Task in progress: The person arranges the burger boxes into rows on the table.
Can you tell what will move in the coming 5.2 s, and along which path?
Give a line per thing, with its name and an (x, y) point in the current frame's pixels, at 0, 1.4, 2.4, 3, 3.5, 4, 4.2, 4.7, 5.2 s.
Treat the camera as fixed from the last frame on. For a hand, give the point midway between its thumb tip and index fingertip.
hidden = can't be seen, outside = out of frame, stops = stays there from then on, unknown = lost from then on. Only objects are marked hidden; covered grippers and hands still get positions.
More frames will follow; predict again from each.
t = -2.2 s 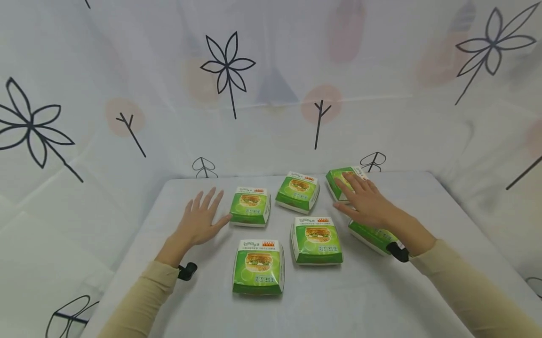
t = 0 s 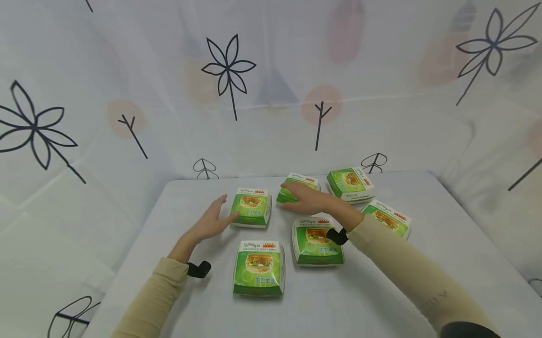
right hand: (288, 195) (267, 197) (265, 198) (267, 196) (261, 197) (264, 197) (262, 194) (264, 204) (263, 200)

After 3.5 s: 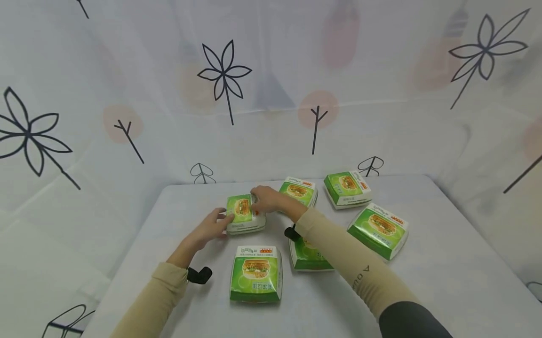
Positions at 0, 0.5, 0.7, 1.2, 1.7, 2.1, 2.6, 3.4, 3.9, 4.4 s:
green and white burger box: (245, 213) (245, 214) (245, 214) (245, 214) (244, 214) (243, 212) (243, 213) (244, 192) stops
left hand: (236, 213) (233, 208) (232, 210) (234, 204) (231, 211) (232, 208) (235, 210) (237, 189) stops
right hand: (257, 201) (261, 201) (259, 198) (261, 208) (260, 204) (261, 211) (261, 219) (261, 198) (261, 192) (261, 193)

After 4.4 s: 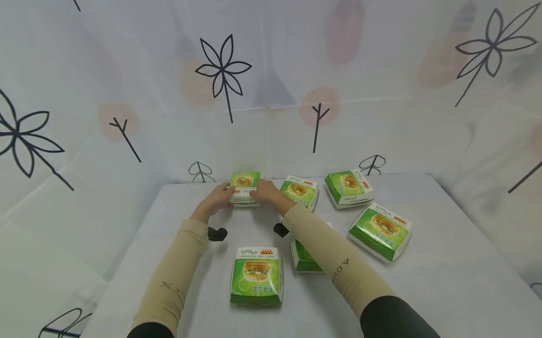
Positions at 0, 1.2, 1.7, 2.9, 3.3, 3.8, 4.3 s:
green and white burger box: (257, 276) (257, 276) (257, 276) (251, 273) (253, 269) (252, 267) (248, 265)
left hand: (239, 185) (241, 231) (246, 250) (244, 258) (246, 251) (242, 251) (240, 249)
right hand: (261, 193) (265, 231) (268, 253) (273, 261) (275, 262) (266, 246) (268, 246)

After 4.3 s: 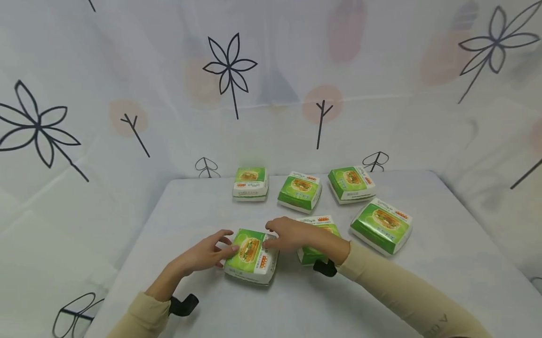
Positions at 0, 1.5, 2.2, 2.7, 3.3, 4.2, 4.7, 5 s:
green and white burger box: (252, 256) (253, 249) (247, 229) (243, 225) stops
left hand: (244, 241) (244, 236) (240, 215) (236, 212) (237, 200) (280, 188) (289, 182) (293, 181)
right hand: (272, 238) (277, 250) (270, 229) (264, 228) (283, 209) (329, 187) (329, 178) (326, 176)

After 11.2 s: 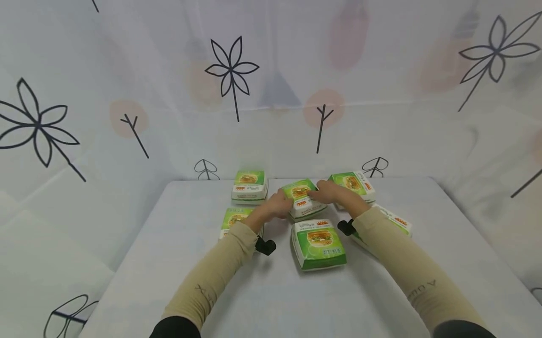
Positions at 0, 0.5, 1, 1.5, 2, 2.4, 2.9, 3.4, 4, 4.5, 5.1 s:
green and white burger box: (303, 199) (304, 199) (304, 199) (303, 197) (301, 193) (300, 189) (296, 186) stops
left hand: (296, 198) (298, 199) (297, 198) (298, 198) (296, 191) (293, 184) (289, 181) stops

